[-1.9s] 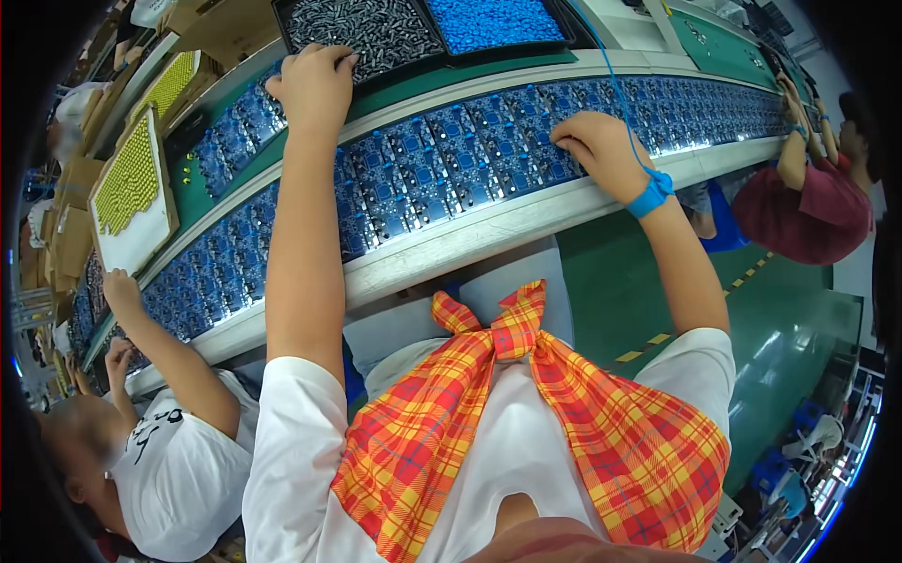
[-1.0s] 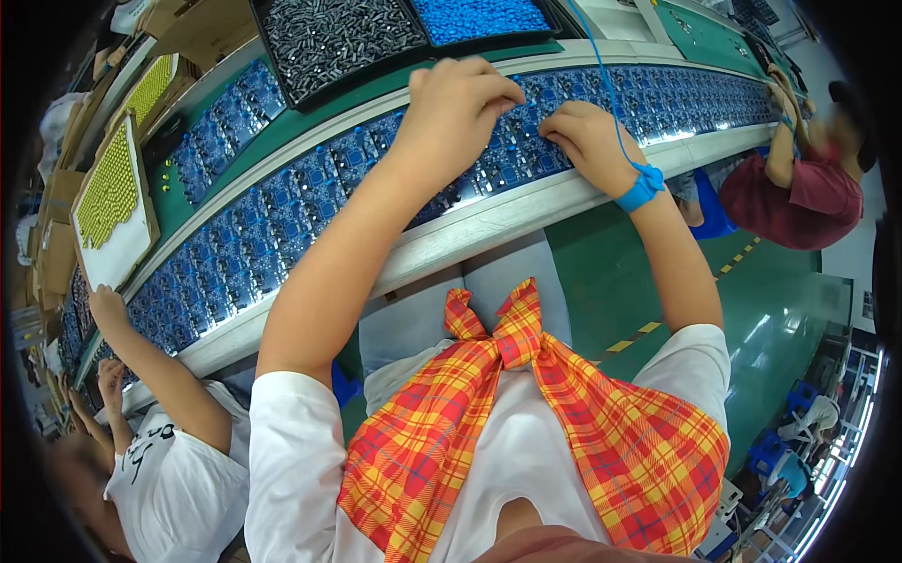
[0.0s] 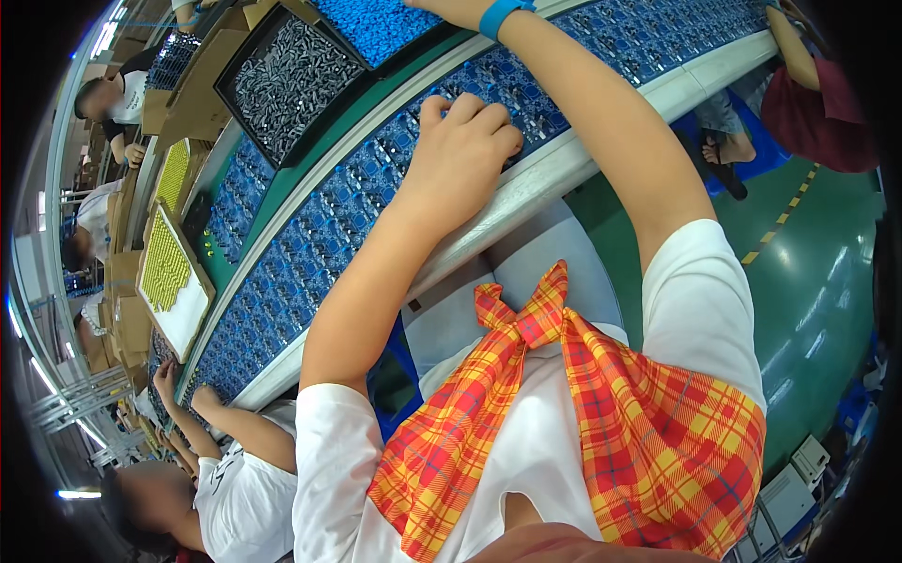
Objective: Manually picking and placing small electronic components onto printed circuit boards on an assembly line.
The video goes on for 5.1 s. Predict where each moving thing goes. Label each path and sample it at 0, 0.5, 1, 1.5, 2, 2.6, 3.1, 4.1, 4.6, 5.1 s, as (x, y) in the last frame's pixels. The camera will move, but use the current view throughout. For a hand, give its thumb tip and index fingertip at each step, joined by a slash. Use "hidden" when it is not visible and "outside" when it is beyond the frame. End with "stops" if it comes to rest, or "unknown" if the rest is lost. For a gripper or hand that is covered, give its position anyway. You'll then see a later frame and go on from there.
left hand: (501, 149)/(510, 146) (509, 158)/(518, 148) (307, 83)/(300, 83) (325, 65)/(320, 59) (460, 69)/(462, 58) (469, 66)/(473, 55) (481, 70)/(484, 62) (492, 74)/(495, 75) (498, 75)/(500, 75) (467, 60)/(471, 61)
right hand: (402, 2)/(413, 5) outside (506, 34)/(494, 26) (508, 39)/(508, 35) (503, 40)/(502, 36) (498, 41)/(501, 41) (475, 13)/(474, 13) outside/(420, 1) outside (441, 2)/(441, 7)

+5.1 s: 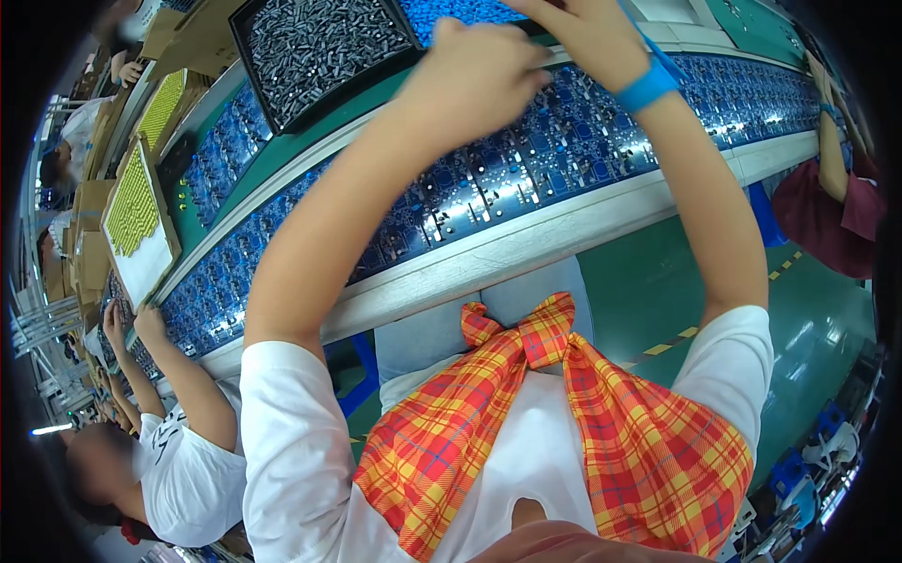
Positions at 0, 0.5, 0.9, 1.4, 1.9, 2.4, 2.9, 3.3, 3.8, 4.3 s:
small black cylindrical capacitor: hidden hidden hidden (541, 99) (562, 128) hidden hidden hidden hidden hidden
left hand: (523, 71)/(525, 73) (346, 29)/(343, 24) (360, 7)/(358, 4) (520, 86)/(528, 75) (550, 125)/(568, 118) (545, 132)/(571, 135) (577, 126)/(600, 136) (582, 126)/(604, 139) (464, 43)/(472, 14) (310, 53)/(307, 41)
right hand: (519, 0)/(514, 4) (591, 94)/(582, 86) (586, 94)/(579, 88) (562, 9)/(555, 1) (473, 4)/outside outside outside outside (603, 21)/(590, 2) (600, 128)/(590, 118)

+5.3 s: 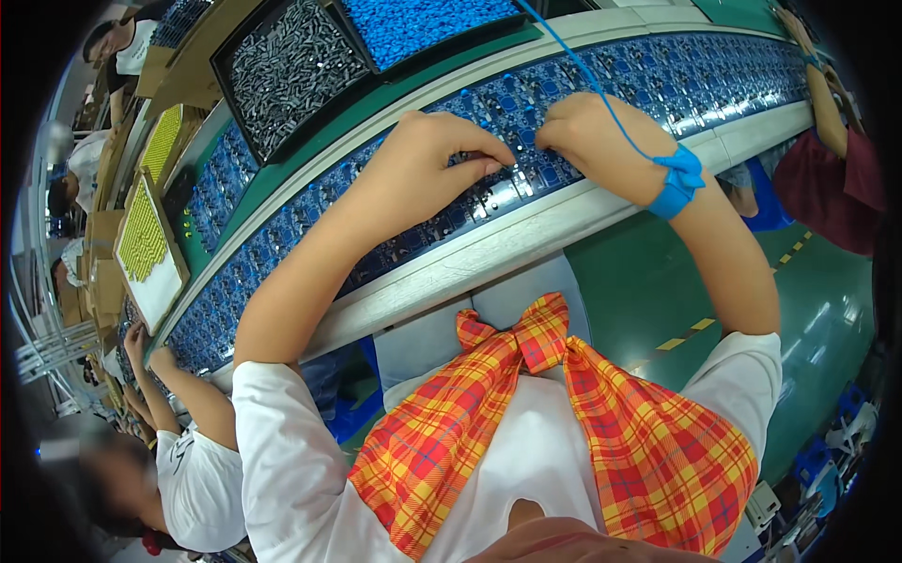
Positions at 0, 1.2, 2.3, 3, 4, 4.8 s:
left hand: (495, 165)/(505, 156) (519, 189)/(537, 187) (302, 70)/(298, 63) (295, 60)/(293, 52) (511, 92)/(518, 81) (523, 92)/(527, 93)
right hand: (561, 144)/(549, 134) (433, 0)/outside (549, 49)/(545, 43) (546, 56)/(544, 51) (430, 16)/(436, 12) outside

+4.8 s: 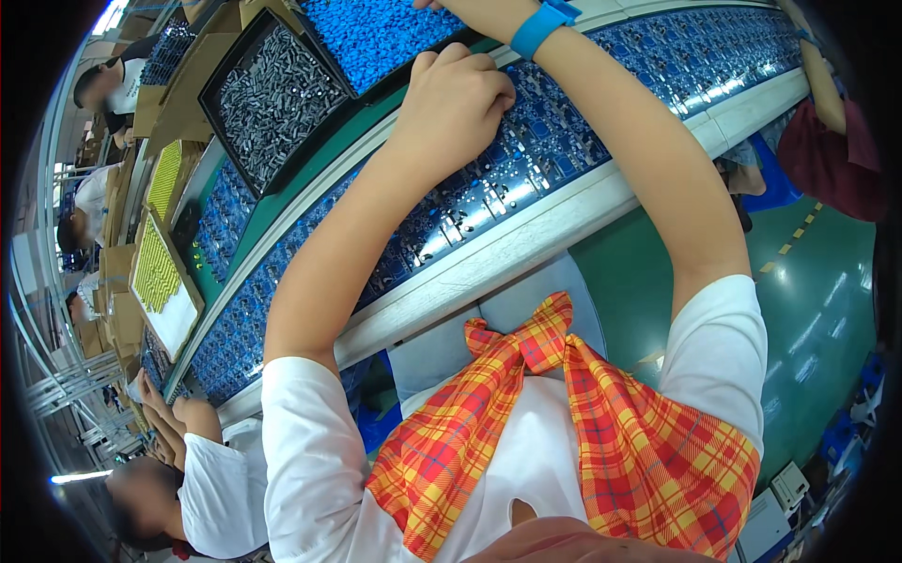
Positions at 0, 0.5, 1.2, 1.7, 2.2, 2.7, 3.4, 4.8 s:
left hand: (501, 98)/(506, 99) (528, 111)/(526, 103) (467, 150)/(465, 140) (399, 192)/(401, 183) (366, 168)/(369, 154) (289, 117)/(288, 110) (341, 189)/(346, 172) (305, 196)/(307, 184)
right hand: outside outside outside outside (484, 28)/(481, 25) (413, 164)/(407, 163) (410, 171)/(403, 167) (699, 78)/(711, 63)

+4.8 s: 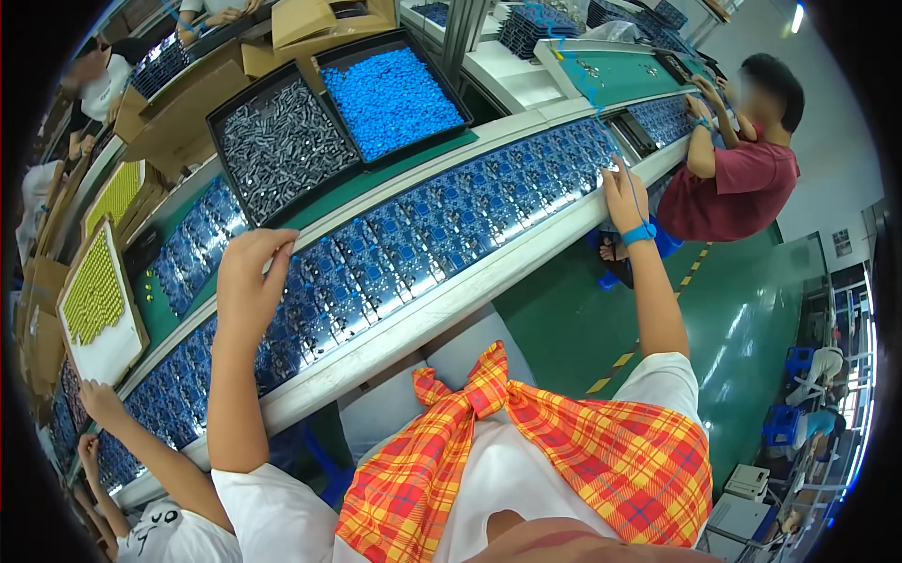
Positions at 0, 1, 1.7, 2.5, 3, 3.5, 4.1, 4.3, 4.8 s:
small black cylindrical capacitor: hidden hidden hidden hidden hidden hidden (340, 267) (354, 284) hidden
left hand: (285, 245)/(289, 234) (348, 282)/(352, 271) (353, 277)/(364, 271) (348, 267)/(349, 267) (285, 163)/(280, 155) (286, 173)/(287, 165) (332, 273)/(334, 263) (346, 288)/(347, 280) (366, 313)/(374, 303)
right hand: (603, 171)/(613, 158) (394, 114)/(398, 110) (410, 94)/(415, 97) (406, 219)/(396, 212) (397, 254)/(389, 249) (395, 262)/(392, 259) (392, 269)/(385, 264) (388, 246)/(372, 234) (388, 114)/(393, 111)

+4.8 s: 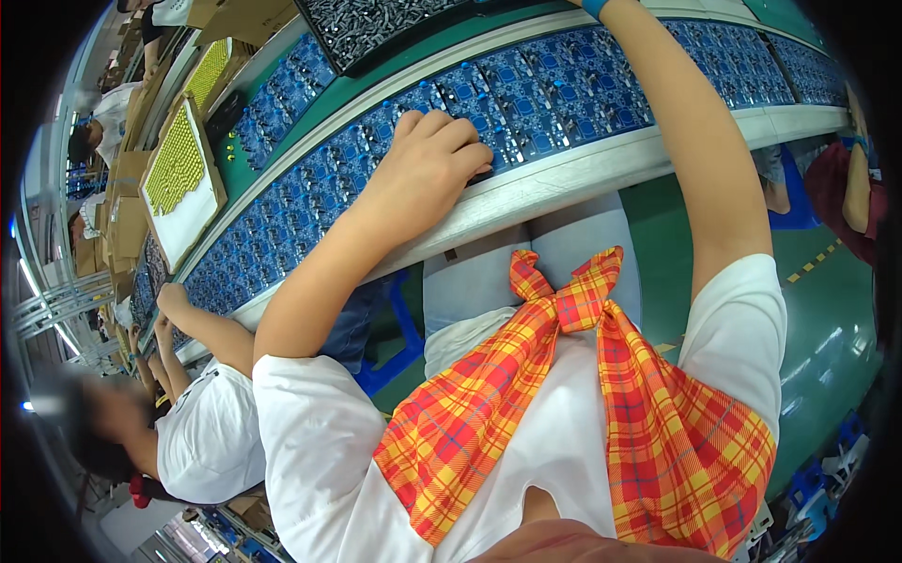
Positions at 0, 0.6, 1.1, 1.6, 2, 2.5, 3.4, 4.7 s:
small black cylindrical capacitor: hidden hidden hidden hidden (472, 43) (481, 75) hidden hidden
left hand: (470, 172)/(481, 162) (476, 178)/(484, 166) outside (402, 1)/(394, 2) (459, 43)/(466, 41) (471, 77)/(480, 67) (488, 80)/(494, 76) (447, 9)/(446, 8)
right hand: outside outside (519, 46)/(512, 37) (518, 40)/(517, 36) (516, 40)/(513, 36) (508, 48)/(512, 48) (558, 86)/(554, 76) (569, 81)/(568, 70)

